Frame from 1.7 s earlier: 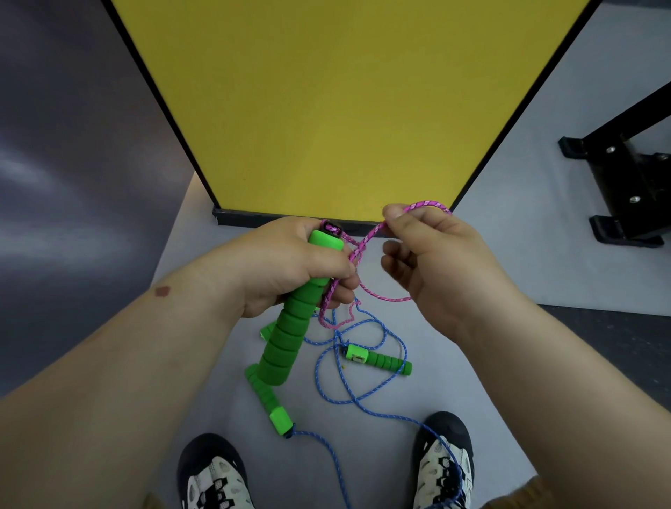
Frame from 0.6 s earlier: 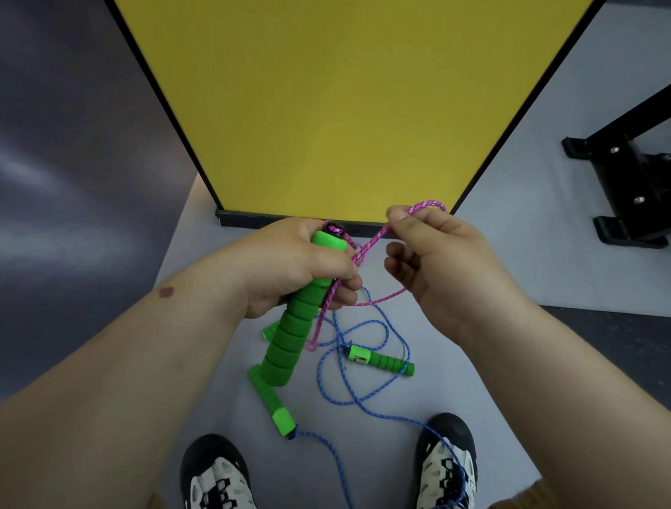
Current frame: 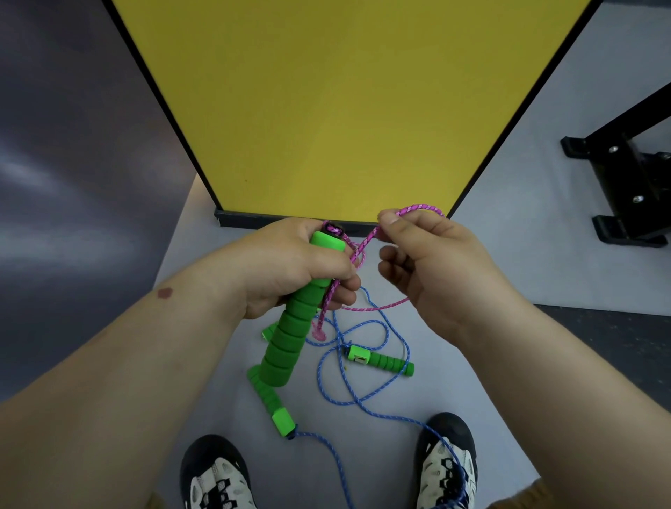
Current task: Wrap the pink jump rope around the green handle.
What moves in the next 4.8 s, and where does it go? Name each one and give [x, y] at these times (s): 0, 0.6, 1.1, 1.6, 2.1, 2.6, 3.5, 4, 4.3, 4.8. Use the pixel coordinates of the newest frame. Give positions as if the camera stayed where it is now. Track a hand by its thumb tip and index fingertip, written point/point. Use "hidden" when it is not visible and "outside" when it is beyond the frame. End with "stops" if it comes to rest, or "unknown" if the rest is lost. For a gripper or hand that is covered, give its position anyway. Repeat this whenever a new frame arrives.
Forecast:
right hand: [382, 218]/[380, 230] [390, 213]/[384, 222] [391, 215]/[388, 220] [391, 216]/[385, 227] [388, 217]/[382, 225] [377, 228]/[372, 236] [362, 236]/[360, 240] [389, 215]/[385, 217] [359, 235]/[356, 240] [369, 229]/[369, 232]

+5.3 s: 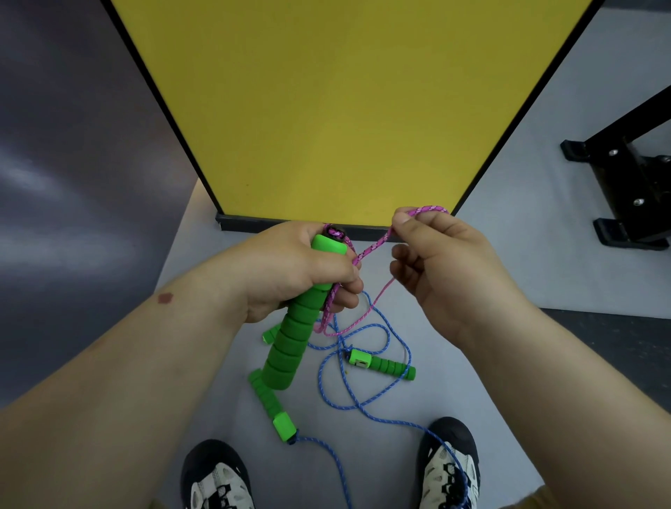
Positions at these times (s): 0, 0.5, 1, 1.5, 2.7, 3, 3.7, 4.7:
right hand: [395, 217]/[393, 222] [382, 228]/[381, 236] [369, 239]/[368, 250] [360, 248]/[359, 249] [387, 225]/[385, 223] [368, 241]/[367, 237] [377, 233]/[373, 234] [374, 233]/[368, 242]

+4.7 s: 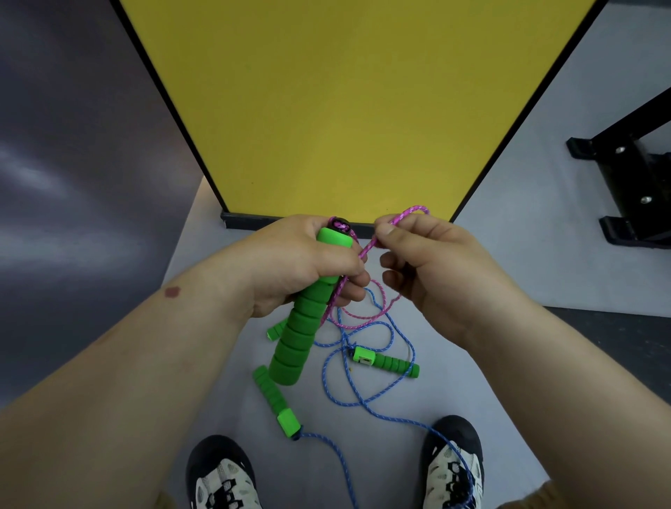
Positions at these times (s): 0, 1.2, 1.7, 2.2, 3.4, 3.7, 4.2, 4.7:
right hand: [379, 228]/[373, 238] [376, 229]/[375, 235] [376, 230]/[375, 234] [392, 217]/[391, 222] [385, 220]/[385, 222] [388, 221]/[386, 221] [375, 232]/[371, 235] [368, 242]/[363, 241]

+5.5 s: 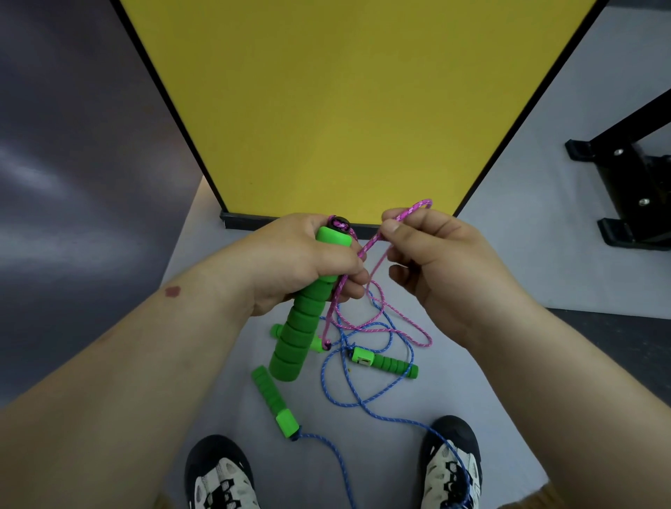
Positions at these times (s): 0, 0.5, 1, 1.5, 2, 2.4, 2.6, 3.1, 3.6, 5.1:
right hand: [383, 226]/[382, 226] [370, 239]/[365, 240] [399, 210]/[397, 214] [389, 220]/[384, 221] [368, 243]/[364, 240] [398, 216]/[395, 210] [400, 213]/[396, 207] [391, 221]/[388, 216] [370, 240]/[366, 242] [380, 229]/[376, 230]

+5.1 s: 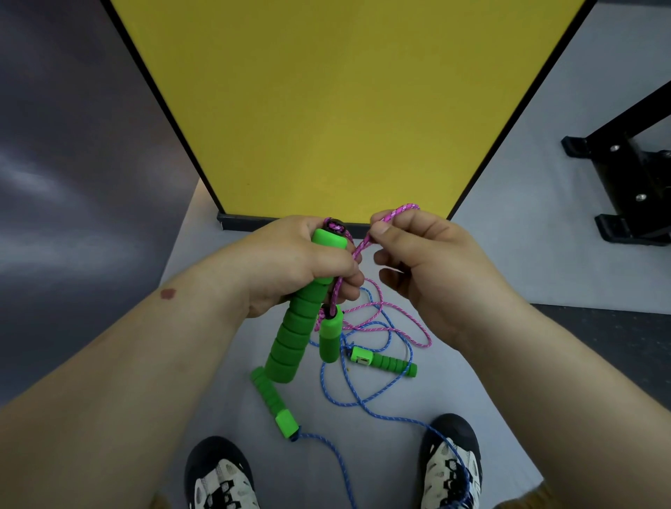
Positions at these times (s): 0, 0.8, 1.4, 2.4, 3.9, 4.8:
pink jump rope with green handles: [309, 296] [314, 299] [323, 297] [333, 285] [327, 225] [352, 272]
left hand: [355, 274]/[354, 262] [363, 284]/[350, 262] [354, 280]/[367, 249] [350, 227]/[360, 233] [336, 244]/[335, 211] [327, 259]/[362, 219]
right hand: [374, 227]/[370, 229] [373, 235]/[370, 238] [410, 198]/[408, 202] [333, 281]/[335, 269] [339, 296]/[343, 251] [372, 226]/[354, 233]

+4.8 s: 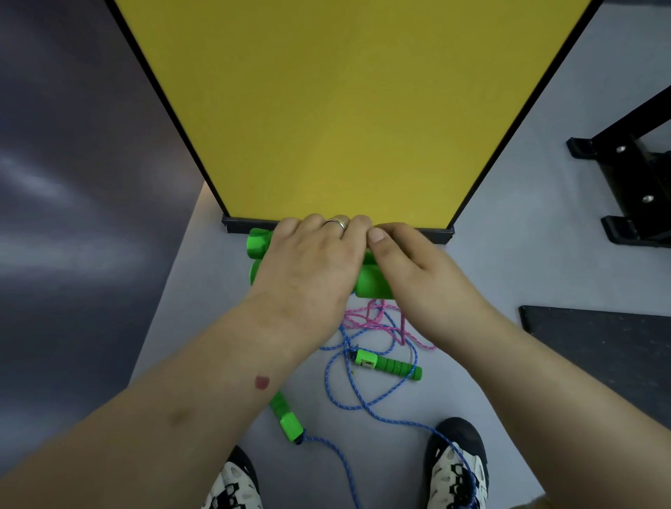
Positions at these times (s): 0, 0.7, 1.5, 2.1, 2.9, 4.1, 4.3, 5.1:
pink jump rope with green handles: [356, 275] [361, 261] [355, 230] [332, 233] [333, 231] [324, 232] [326, 230] [333, 230]
left hand: [332, 263]/[366, 222] [331, 268]/[339, 244] [304, 238]/[329, 212] [281, 237]/[305, 217] [282, 233]/[306, 213] [278, 238]/[300, 216] [280, 236]/[301, 215] [285, 233]/[305, 208]
right hand: [377, 229]/[359, 237] [395, 203]/[395, 244] [393, 242]/[381, 235] [367, 266]/[408, 275] [357, 282]/[351, 255] [361, 295]/[381, 299] [347, 251]/[391, 250] [336, 198]/[352, 195]

